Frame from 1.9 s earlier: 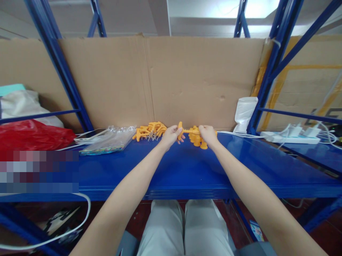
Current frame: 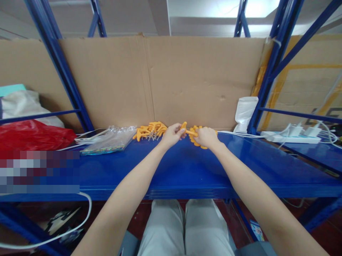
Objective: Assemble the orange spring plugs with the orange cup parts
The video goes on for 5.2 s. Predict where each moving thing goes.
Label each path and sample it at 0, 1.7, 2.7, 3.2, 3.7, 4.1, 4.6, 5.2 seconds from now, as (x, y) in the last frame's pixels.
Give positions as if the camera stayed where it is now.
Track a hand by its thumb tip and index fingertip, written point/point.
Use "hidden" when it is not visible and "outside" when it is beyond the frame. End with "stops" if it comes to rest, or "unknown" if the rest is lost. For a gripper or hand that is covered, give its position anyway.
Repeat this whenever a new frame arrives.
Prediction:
orange T-handle spring plug: (185, 129) (183, 128) (183, 127) (181, 130) (175, 129) (173, 127) (171, 126) (165, 126)
orange cup part: (195, 134) (198, 129) (197, 127) (195, 129) (194, 129) (197, 129) (206, 124) (195, 132)
left hand: (187, 128)/(184, 131) (184, 126)/(182, 127) (182, 125)/(182, 127) (180, 126)/(181, 130) (172, 125)/(174, 127) (171, 123)/(173, 125) (169, 121)/(170, 126) (164, 120)/(164, 124)
right hand: (194, 135)/(196, 135) (201, 122)/(196, 132) (204, 121)/(203, 127) (198, 124)/(198, 129) (191, 132)/(192, 127) (198, 132)/(196, 128) (205, 127)/(207, 123) (191, 136)/(192, 132)

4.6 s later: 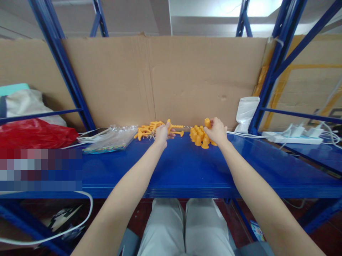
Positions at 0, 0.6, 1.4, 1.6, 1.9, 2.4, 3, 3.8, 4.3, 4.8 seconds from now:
orange T-handle spring plug: (172, 126) (166, 126) (166, 125) (166, 125) (168, 126) (178, 130) (182, 132) (195, 129) (195, 129) (178, 123)
orange cup part: (207, 124) (196, 132) (192, 142) (192, 142) (194, 142) hidden hidden hidden hidden hidden
left hand: (170, 121)/(171, 125) (165, 120)/(165, 124) (167, 121)/(164, 125) (167, 121)/(164, 125) (170, 123)/(166, 126) (178, 127)/(176, 130) (180, 127)/(180, 131) (196, 140)/(192, 142) (197, 140)/(193, 142) (183, 130)/(179, 131)
right hand: (206, 127)/(208, 123) (192, 135)/(193, 132) (192, 143)/(190, 136) (194, 141)/(191, 136) (196, 140)/(193, 135) (184, 138)/(181, 135) (184, 139)/(176, 131) (195, 135)/(192, 131) (194, 135)/(192, 131) (196, 133)/(193, 131)

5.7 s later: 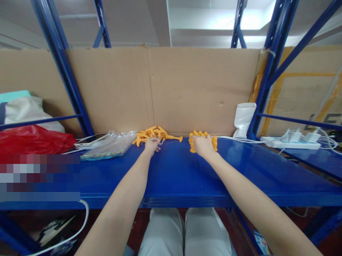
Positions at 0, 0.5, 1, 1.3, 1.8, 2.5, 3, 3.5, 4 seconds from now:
orange T-handle spring plug: (168, 137) (168, 137) (168, 137) (168, 137) (168, 137) (175, 135) (171, 131) (177, 139) (180, 139)
orange cup part: (179, 139) (179, 139) (179, 139) (179, 139) (182, 138) (185, 136) (185, 130) (190, 138) (193, 138)
left hand: (158, 141)/(160, 141) (159, 142)/(160, 142) (163, 141)/(166, 140) (174, 144)/(177, 141) (183, 142)/(182, 138) (183, 139)/(183, 138) (173, 130)/(172, 129) (180, 136)/(177, 135) (184, 136)/(181, 136)
right hand: (195, 141)/(192, 139) (195, 141)/(192, 139) (195, 142)/(191, 140) (195, 141)/(191, 140) (194, 141)/(191, 140) (192, 141)/(190, 140) (191, 140)/(190, 134) (193, 130)/(192, 137) (195, 131)/(198, 139)

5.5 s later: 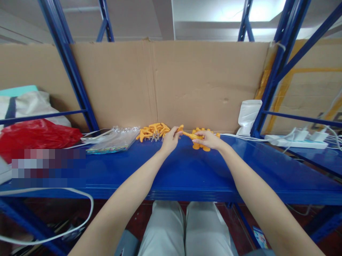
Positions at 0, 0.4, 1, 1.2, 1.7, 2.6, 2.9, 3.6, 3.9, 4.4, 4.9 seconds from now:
right hand: (191, 139)/(192, 139) (193, 136)/(191, 133) (193, 134)/(191, 131) (193, 133)/(191, 131) (192, 136)/(190, 134) (195, 135)/(192, 133) (194, 137)/(191, 133) (196, 135)/(192, 133) (196, 135)/(192, 134) (194, 137)/(191, 135) (192, 136)/(191, 134)

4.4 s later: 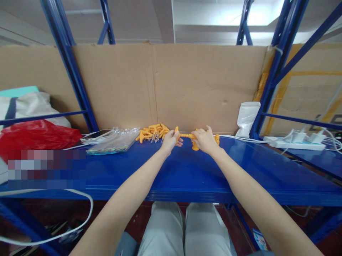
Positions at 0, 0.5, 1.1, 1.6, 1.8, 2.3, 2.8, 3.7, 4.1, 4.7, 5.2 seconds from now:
orange T-handle spring plug: (180, 134) (180, 133) (178, 136) (178, 135) (176, 134) (172, 133) (170, 133) (173, 133) (183, 136) (194, 127) (191, 130)
orange cup part: (192, 136) (192, 135) (191, 134) (194, 134) (196, 133) (200, 130) (199, 145) (201, 146) (201, 147) stops
left hand: (180, 128)/(179, 134) (181, 128)/(180, 132) (178, 129)/(178, 135) (177, 129)/(177, 135) (174, 128)/(176, 133) (170, 129)/(172, 131) (168, 129)/(170, 131) (176, 128)/(174, 132) (186, 130)/(183, 137) (195, 143)/(192, 144) (197, 144)/(193, 144)
right hand: (193, 138)/(191, 136) (192, 137)/(191, 135) (194, 135)/(191, 135) (197, 136)/(193, 132) (198, 135)/(196, 132) (198, 130)/(200, 130) (196, 145)/(198, 141) (196, 140)/(194, 136) (181, 142)/(185, 149) (188, 128)/(193, 138) (189, 131)/(192, 141)

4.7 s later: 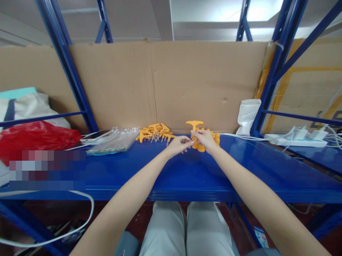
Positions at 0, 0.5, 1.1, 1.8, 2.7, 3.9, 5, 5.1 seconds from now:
orange T-handle spring plug: (194, 126) (191, 129) (166, 131) (166, 130) (169, 134) stops
left hand: (196, 142)/(192, 143) (198, 143)/(194, 143) (172, 137)/(171, 138) (165, 138)/(167, 138) (167, 141)/(166, 138) (161, 138)/(162, 137) (98, 138)/(87, 137) (99, 137)/(89, 137)
right hand: (188, 127)/(193, 137) (189, 130)/(193, 140) (191, 136)/(191, 141) (191, 136)/(189, 141) (191, 137)/(189, 141) (198, 133)/(195, 137) stops

